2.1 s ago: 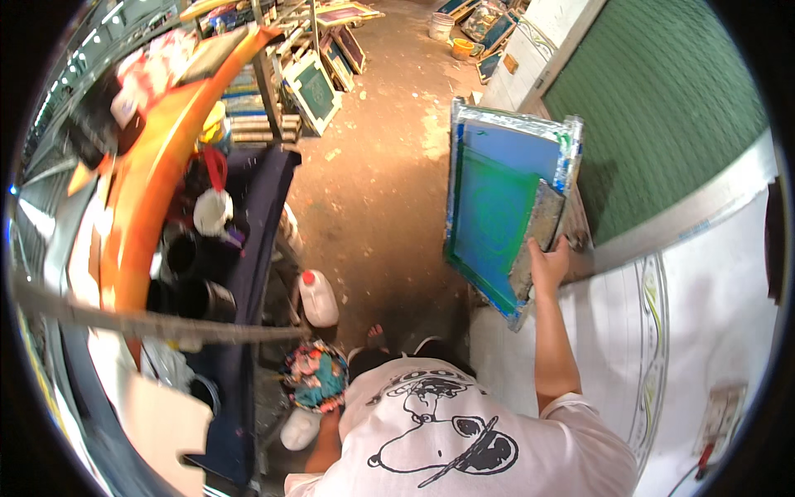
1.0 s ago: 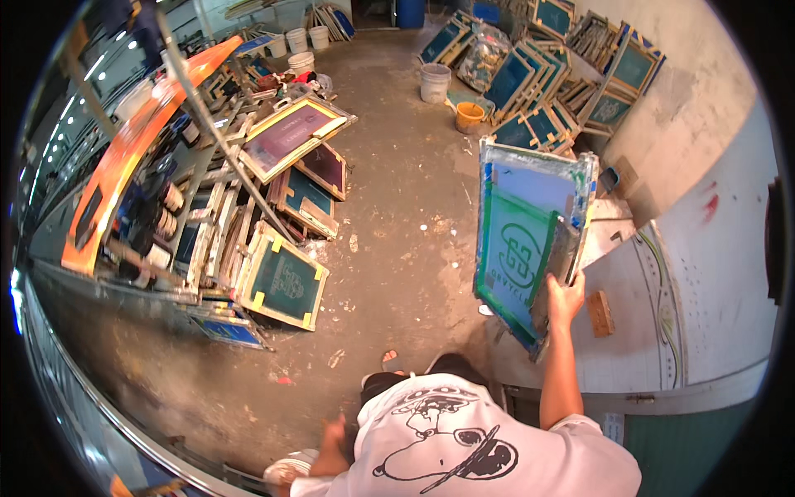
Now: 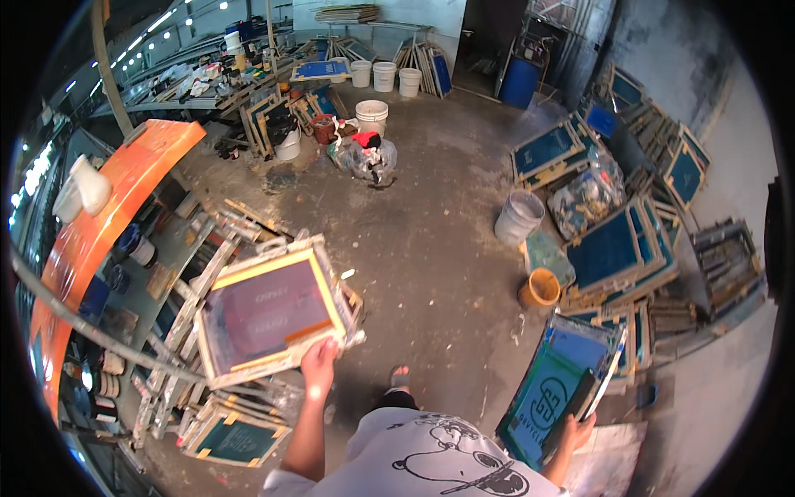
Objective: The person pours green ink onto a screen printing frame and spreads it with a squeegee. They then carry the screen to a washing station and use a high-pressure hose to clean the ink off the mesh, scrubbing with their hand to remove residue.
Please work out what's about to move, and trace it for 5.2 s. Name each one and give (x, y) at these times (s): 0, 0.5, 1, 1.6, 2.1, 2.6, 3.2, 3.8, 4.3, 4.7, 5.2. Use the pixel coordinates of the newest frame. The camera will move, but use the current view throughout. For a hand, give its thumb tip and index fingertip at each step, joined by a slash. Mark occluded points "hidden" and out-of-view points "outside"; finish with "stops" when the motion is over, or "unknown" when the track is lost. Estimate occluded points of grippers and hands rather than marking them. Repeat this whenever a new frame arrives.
blue screen printing frame with green logo: (556, 385) (558, 268) (528, 143) (507, 86) (499, 70) (506, 66) (519, 71) (546, 77) (552, 80) (547, 78) (533, 73)
wooden squeegee with green blade: (580, 400) (575, 259) (552, 167) (516, 104) (495, 78) (502, 73) (528, 73) (569, 90) (580, 100) (572, 100) (564, 100)
left hand: (331, 343)/(332, 338) (421, 206)/(417, 211) (390, 255)/(391, 263) (483, 61)/(483, 58) (489, 64)/(489, 64) (498, 62)/(496, 62) (512, 61)/(508, 59) (535, 70)/(532, 71) (542, 77)/(540, 79) (539, 76)/(537, 78) (525, 69)/(526, 72)
right hand: (570, 416)/(593, 409) (575, 297)/(596, 306) (552, 171)/(565, 166) (519, 107)/(522, 104) (503, 78)/(504, 74) (510, 74)/(510, 70) (531, 73)/(531, 71) (566, 89)/(568, 90) (577, 99)/(580, 101) (568, 114)/(571, 117) (565, 98)/(567, 100)

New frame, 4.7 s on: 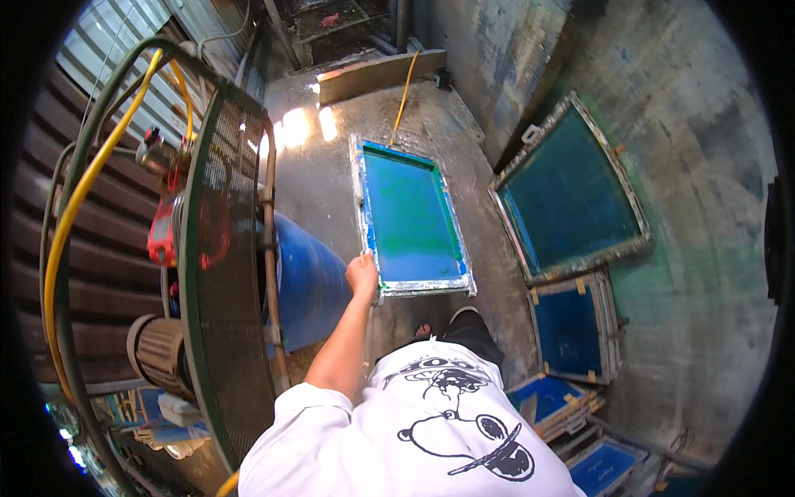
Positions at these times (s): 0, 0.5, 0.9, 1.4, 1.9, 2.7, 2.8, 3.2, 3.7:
blue screen printing frame with green logo: (410, 217) (348, 155) (330, 124) (328, 89) (340, 78) (352, 91) (352, 94) (354, 83) (346, 73)
wooden squeegee with green blade: (552, 332) (510, 266) (454, 84) (400, 37) (383, 59) (382, 68) stops
yellow hose with spray nozzle: (416, 55) (416, 55) (416, 55) (416, 55) (416, 55) (416, 55) (416, 55) (425, 54) (372, 24)
left hand: (368, 249)/(367, 263) (307, 170)/(314, 183) (290, 138)/(298, 147) (289, 93)/(295, 99) (310, 78)/(313, 82) (318, 95)/(321, 98) (316, 98)/(321, 101) (315, 87)/(316, 94) (368, 21)/(376, 28)
right hand: (526, 422)/(534, 422) (519, 274)/(525, 273) (463, 90)/(473, 92) (409, 38)/(414, 40) (386, 57)/(391, 60) (426, 56)/(430, 55) (434, 65)/(439, 64) (426, 75)/(428, 75) (369, 53)/(373, 51)

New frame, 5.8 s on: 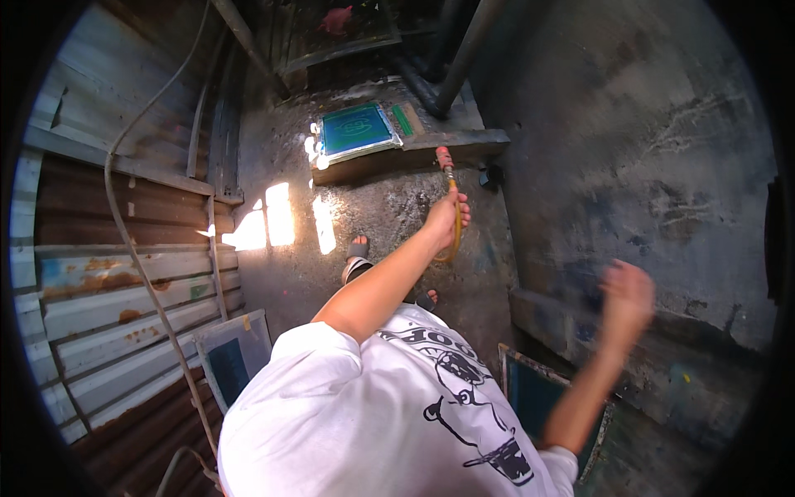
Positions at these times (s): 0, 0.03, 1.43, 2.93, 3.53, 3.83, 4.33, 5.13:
yellow hose with spray nozzle: (447, 168) (453, 166) (394, 121) (383, 101) (369, 93) (371, 90) (367, 95) (349, 99)
left hand: (450, 187)/(462, 199) (457, 185)/(468, 197) (409, 139)/(413, 143) (395, 118)/(406, 126) (359, 150)/(377, 167) (340, 168)/(356, 175) (339, 177)/(347, 180) (335, 183)/(341, 184)
right hand: (613, 275)/(619, 266) (574, 253)/(578, 245) (411, 151)/(413, 140) (400, 110)/(405, 108) (402, 126)/(408, 123) (402, 122)/(409, 118) (395, 125)/(399, 122) (378, 126)/(381, 123)

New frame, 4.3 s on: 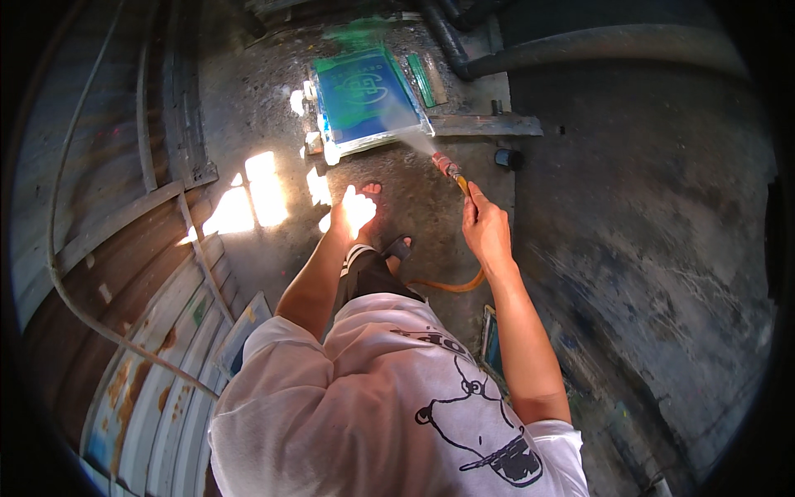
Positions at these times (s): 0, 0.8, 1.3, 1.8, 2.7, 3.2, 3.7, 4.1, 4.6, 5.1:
yellow hose with spray nozzle: (451, 171) (421, 171) (419, 167) (409, 175) (431, 138) (417, 123) (447, 116) (456, 144) (442, 173) (442, 173)
left hand: (348, 188)/(360, 194) (344, 196)/(354, 201) (341, 194)/(354, 202) (342, 191)/(355, 201) (333, 197)/(346, 204) stops
right hand: (469, 201)/(469, 186) (447, 200)/(447, 185) (445, 201)/(444, 183) (442, 207)/(440, 187) (460, 167)/(459, 150) (450, 149)/(447, 131) (469, 142)/(470, 128) (479, 171)/(479, 155) (472, 200)/(472, 184) (467, 200)/(468, 183)

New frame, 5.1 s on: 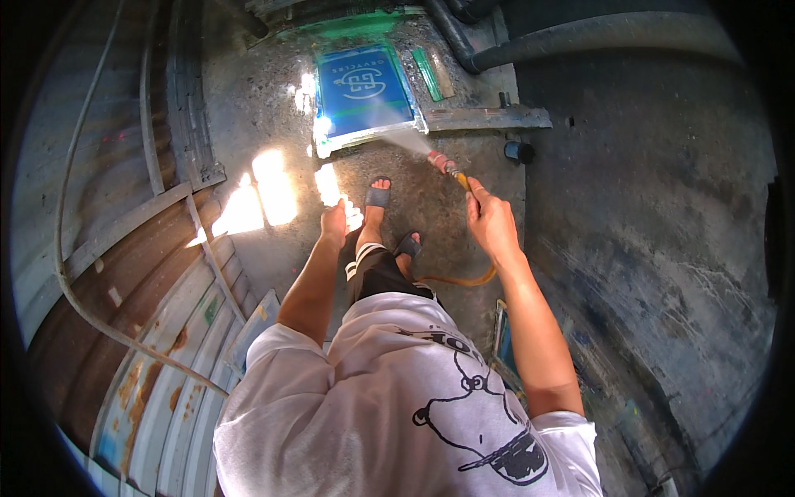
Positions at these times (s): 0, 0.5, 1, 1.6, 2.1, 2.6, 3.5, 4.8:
yellow hose with spray nozzle: (448, 168) (457, 156) (467, 162) (491, 245) (531, 316) (564, 337) (610, 367) (550, 133)
left hand: (342, 196)/(352, 203) (339, 199)/(348, 207) (341, 198)/(347, 207) (344, 189)/(339, 208) (411, 192)/(397, 201) (487, 322)/(470, 324) (345, 221)/(317, 233) (297, 236)/(297, 251)
right hand: (474, 195)/(475, 178) (478, 191)/(481, 174) (481, 207)/(485, 188) (488, 284)/(489, 268) (500, 332)/(514, 323) (547, 400)/(548, 387) (598, 385)/(581, 374) (580, 152)/(574, 140)

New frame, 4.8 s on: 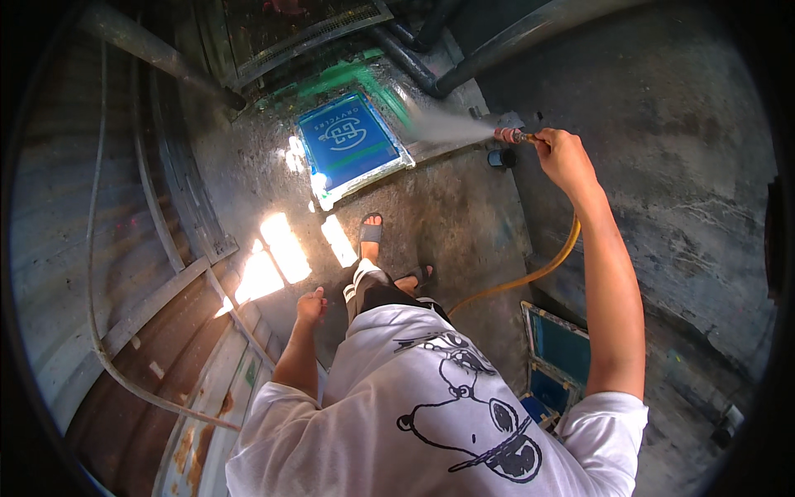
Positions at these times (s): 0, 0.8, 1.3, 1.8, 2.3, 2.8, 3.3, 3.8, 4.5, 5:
yellow hose with spray nozzle: (514, 135) (484, 118) (475, 113) (486, 121) (480, 122) (476, 129) (465, 113) (462, 102) (437, 143) (420, 180)
left hand: (320, 286)/(323, 300) (317, 278)/(321, 288) (322, 270)/(326, 280) (320, 273)/(324, 281) (318, 272)/(323, 281) (316, 274)/(321, 283) (319, 273)/(323, 281) (320, 273)/(325, 281) (327, 268)/(330, 277) (342, 243)/(341, 252)
right hand: (544, 143)/(537, 135) (511, 130)/(508, 123) (505, 121)/(500, 114) (510, 129)/(507, 123) (501, 127)/(498, 122) (495, 130)/(493, 128) (488, 116)/(485, 113) (486, 106)/(483, 101) (464, 160)/(463, 151) (458, 202)/(452, 187)

